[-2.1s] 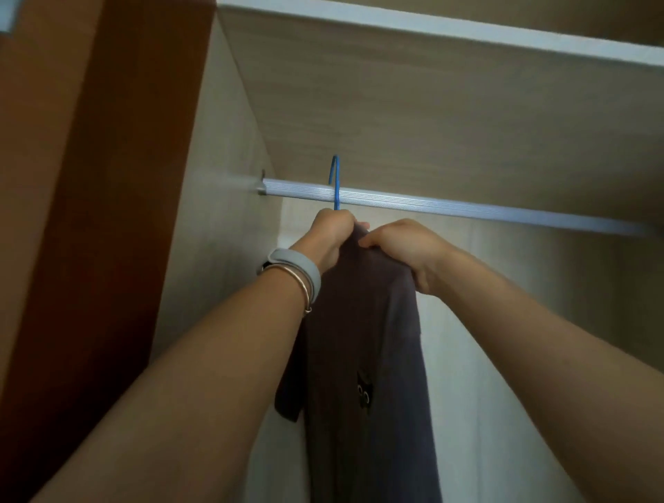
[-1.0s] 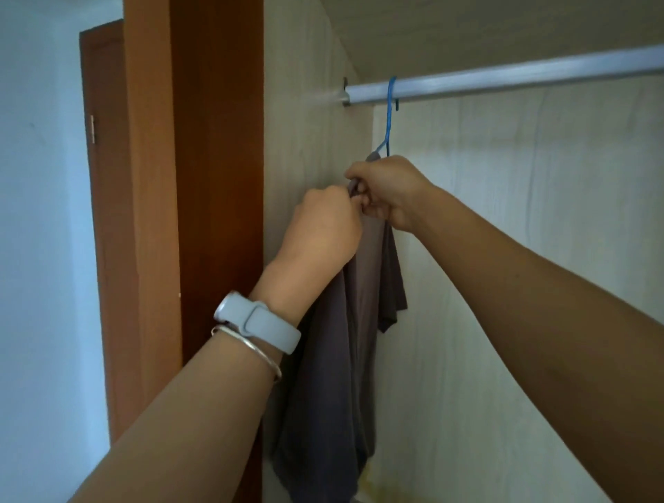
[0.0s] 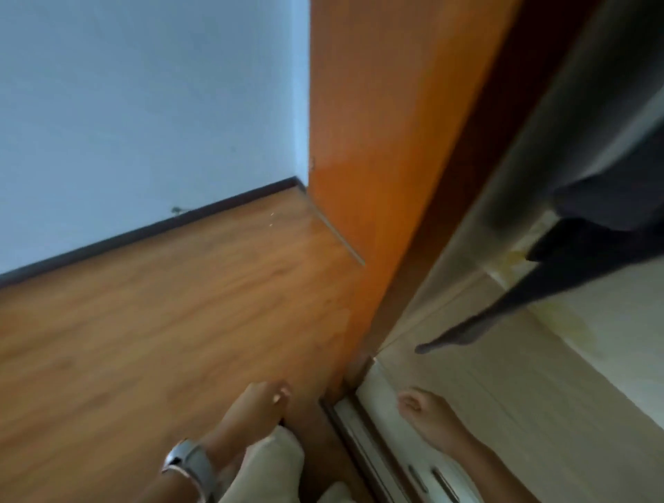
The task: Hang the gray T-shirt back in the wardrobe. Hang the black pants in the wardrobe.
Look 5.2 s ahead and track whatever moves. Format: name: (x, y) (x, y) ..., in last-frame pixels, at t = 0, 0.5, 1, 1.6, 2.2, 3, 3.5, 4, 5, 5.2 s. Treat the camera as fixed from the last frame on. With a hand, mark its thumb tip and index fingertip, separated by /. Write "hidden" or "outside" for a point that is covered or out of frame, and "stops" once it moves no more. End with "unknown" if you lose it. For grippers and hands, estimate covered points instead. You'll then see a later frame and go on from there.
left hand: (284, 397)/(297, 397) (116, 451)/(127, 449) (55, 448)/(63, 443) outside outside outside unknown
right hand: (396, 404)/(395, 409) (287, 369)/(296, 370) (166, 289)/(174, 295) outside outside outside unknown

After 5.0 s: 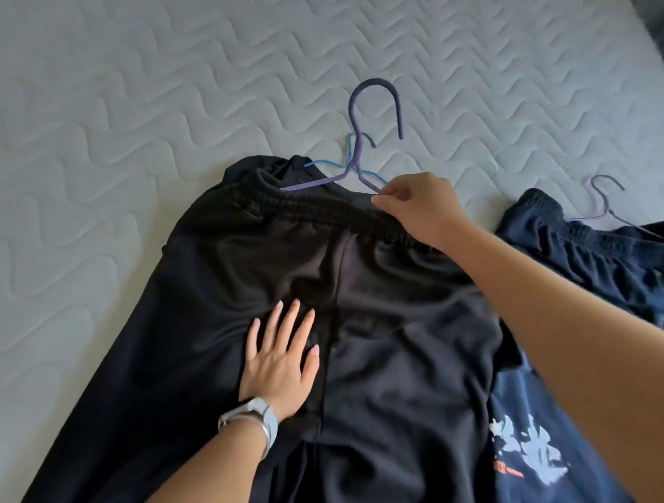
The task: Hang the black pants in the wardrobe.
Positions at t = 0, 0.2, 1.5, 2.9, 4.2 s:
black drawstring pants on purple hanger: (332, 384) (325, 412) hidden hidden hidden
left hand: (315, 353)/(309, 318) (308, 340)/(309, 330) unknown
right hand: (375, 192)/(377, 195) (374, 262)/(383, 283) unknown

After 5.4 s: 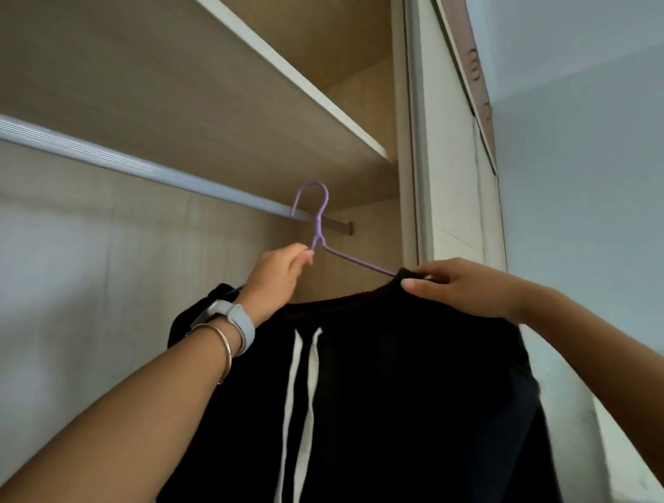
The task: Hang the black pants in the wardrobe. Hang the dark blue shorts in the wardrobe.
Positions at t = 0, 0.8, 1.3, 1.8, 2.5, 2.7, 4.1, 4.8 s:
black drawstring pants on purple hanger: (353, 425) (321, 317) (333, 361) (314, 394) (322, 388) (322, 401) hidden hidden
left hand: (306, 251)/(309, 267) (304, 223)/(309, 232) (328, 272)/(320, 267) outside/(344, 473) outside outside unknown
right hand: (397, 278)/(395, 289) (335, 240)/(339, 253) (349, 274)/(351, 274) (342, 475)/(347, 495) outside outside unknown

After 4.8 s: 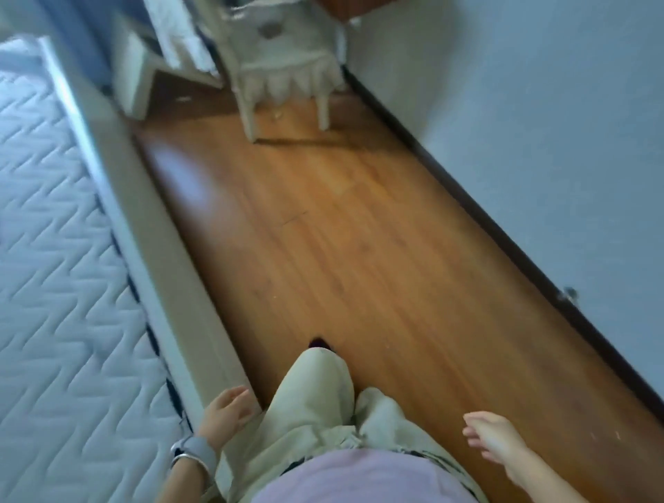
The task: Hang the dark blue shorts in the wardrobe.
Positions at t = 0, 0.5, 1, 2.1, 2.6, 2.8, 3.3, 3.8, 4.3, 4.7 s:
left hand: (248, 394)/(251, 391) (180, 289)/(183, 289) (146, 192)/(147, 185) outside outside outside outside outside outside outside
right hand: (468, 415)/(462, 420) (288, 162)/(286, 167) (269, 104)/(273, 113) (22, 6)/(28, 14) outside outside outside outside outside outside

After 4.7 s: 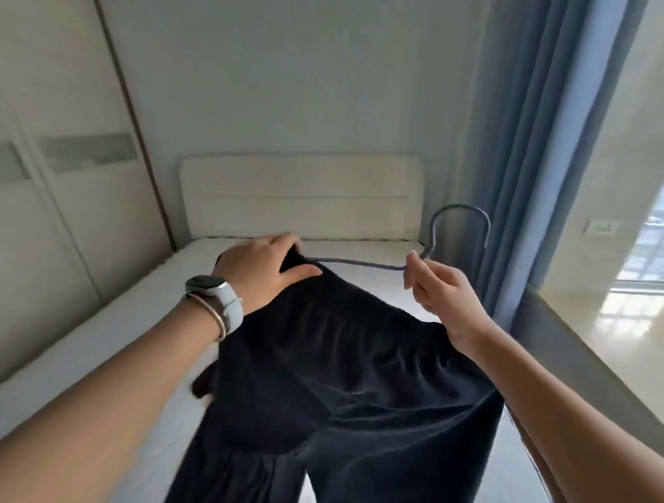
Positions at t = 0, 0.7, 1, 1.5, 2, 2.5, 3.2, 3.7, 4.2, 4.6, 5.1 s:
dark blue shorts on purple hanger: (348, 399) outside hidden hidden hidden hidden hidden outside outside outside outside
left hand: (328, 266)/(298, 244) outside unknown
right hand: (407, 252)/(408, 290) outside unknown

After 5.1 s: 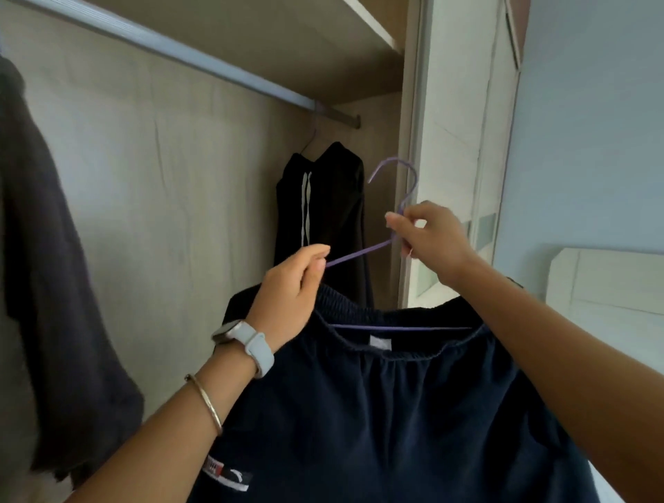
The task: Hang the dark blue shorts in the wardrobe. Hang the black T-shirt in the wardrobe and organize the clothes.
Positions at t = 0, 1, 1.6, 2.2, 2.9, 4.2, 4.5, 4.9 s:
dark blue shorts on purple hanger: (389, 415) (327, 288) (315, 229) (317, 203) (328, 228) hidden hidden hidden
left hand: (321, 253)/(329, 239) (303, 176)/(307, 187) (273, 132)/(283, 138) (321, 108)/(320, 113) (312, 146)/(308, 156) outside unknown
right hand: (387, 209)/(394, 237) (312, 200)/(307, 208) (330, 176)/(324, 181) (333, 123)/(329, 129) (334, 166)/(343, 147) outside outside unknown

